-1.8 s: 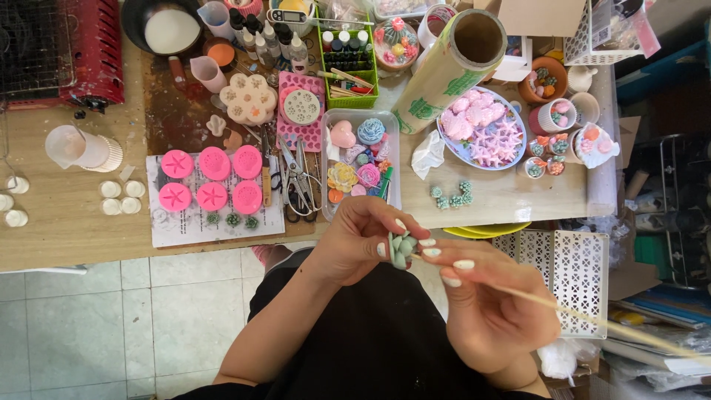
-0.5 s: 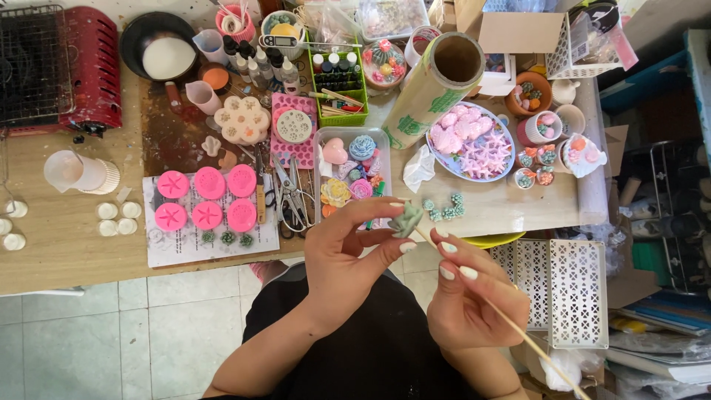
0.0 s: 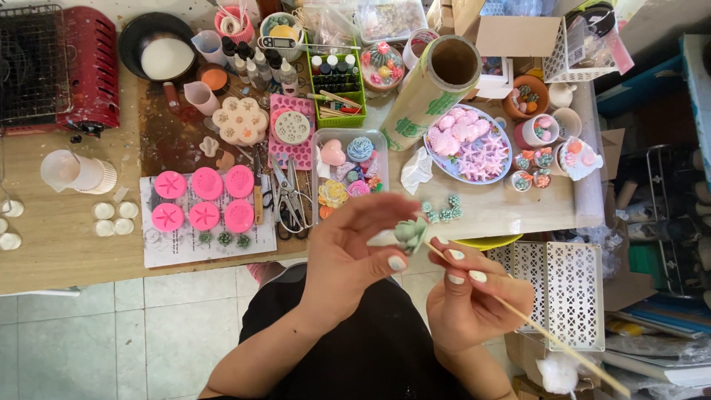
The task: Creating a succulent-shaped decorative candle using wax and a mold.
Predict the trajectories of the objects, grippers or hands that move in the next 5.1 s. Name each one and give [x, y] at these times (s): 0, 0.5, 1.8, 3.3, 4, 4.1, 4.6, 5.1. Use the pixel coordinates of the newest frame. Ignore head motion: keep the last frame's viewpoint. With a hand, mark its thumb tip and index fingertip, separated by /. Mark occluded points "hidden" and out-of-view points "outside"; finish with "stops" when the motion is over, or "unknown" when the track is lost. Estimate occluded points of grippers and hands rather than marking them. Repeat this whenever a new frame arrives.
pale green wax succulent: [411, 233] [440, 257] [425, 250] [421, 247] [415, 231] [415, 232] [411, 228] [401, 211]
long wooden skewer: [531, 323] hidden [541, 346] [495, 350] [509, 331] [504, 333] [505, 327] [518, 322]
left hand: [405, 257]/[395, 200] [444, 283]/[425, 234] [427, 272]/[419, 241] [415, 262]/[409, 240] [407, 249]/[381, 203] [407, 250]/[381, 204] [406, 249]/[383, 204] [398, 228]/[369, 183]
right hand: [459, 270]/[484, 269] [464, 248]/[464, 235] [522, 324]/[553, 325] [453, 283]/[465, 285] [452, 270]/[472, 270] [448, 269]/[470, 271] [443, 259]/[458, 257] [486, 284]/[513, 293]

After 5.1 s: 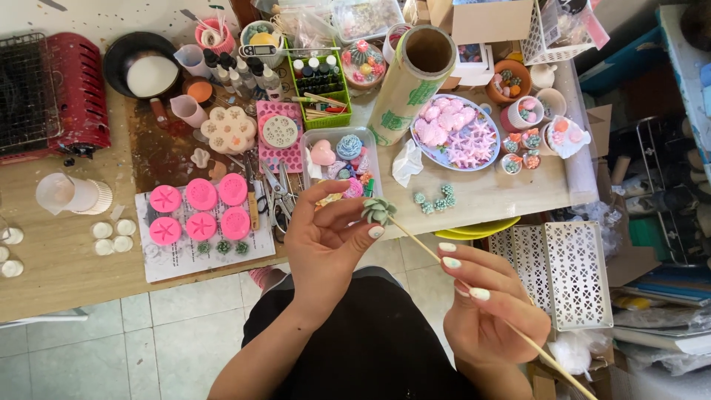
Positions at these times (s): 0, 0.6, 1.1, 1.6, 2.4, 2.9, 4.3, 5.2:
pale green wax succulent: [378, 211] [379, 207] [381, 208] [382, 207] [398, 265] [381, 212] [372, 239] [400, 232]
long wooden skewer: [494, 310] [501, 306] [506, 304] [514, 289] [494, 283] [545, 290] hidden hidden
left hand: [375, 228]/[344, 186] [378, 226]/[346, 186] [378, 223]/[350, 184] [383, 220]/[353, 179] [386, 284]/[366, 209] [376, 228]/[366, 185] [357, 245]/[371, 220] [379, 221]/[387, 219]
right hand: [462, 276]/[487, 282] [454, 264]/[484, 268] [449, 261]/[478, 260] [449, 249]/[468, 245] [454, 279]/[454, 266] [574, 317]/[551, 283] [442, 211]/[435, 206] [397, 243]/[416, 215]

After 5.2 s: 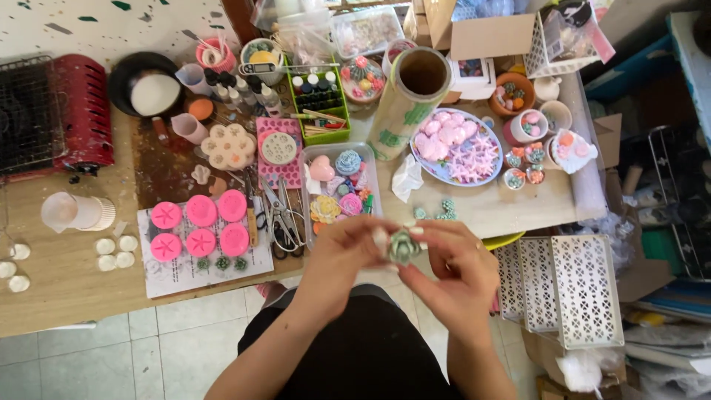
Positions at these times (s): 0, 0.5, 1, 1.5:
pale green wax succulent: [402, 247] [419, 232] [404, 225] [404, 225]
left hand: [381, 235]/[390, 233] [262, 217]/[241, 204] [261, 223]/[257, 210] [219, 240]/[222, 247]
right hand: [399, 258]/[417, 231] [413, 238]/[426, 229] [404, 227]/[412, 224] [345, 222]/[338, 222]

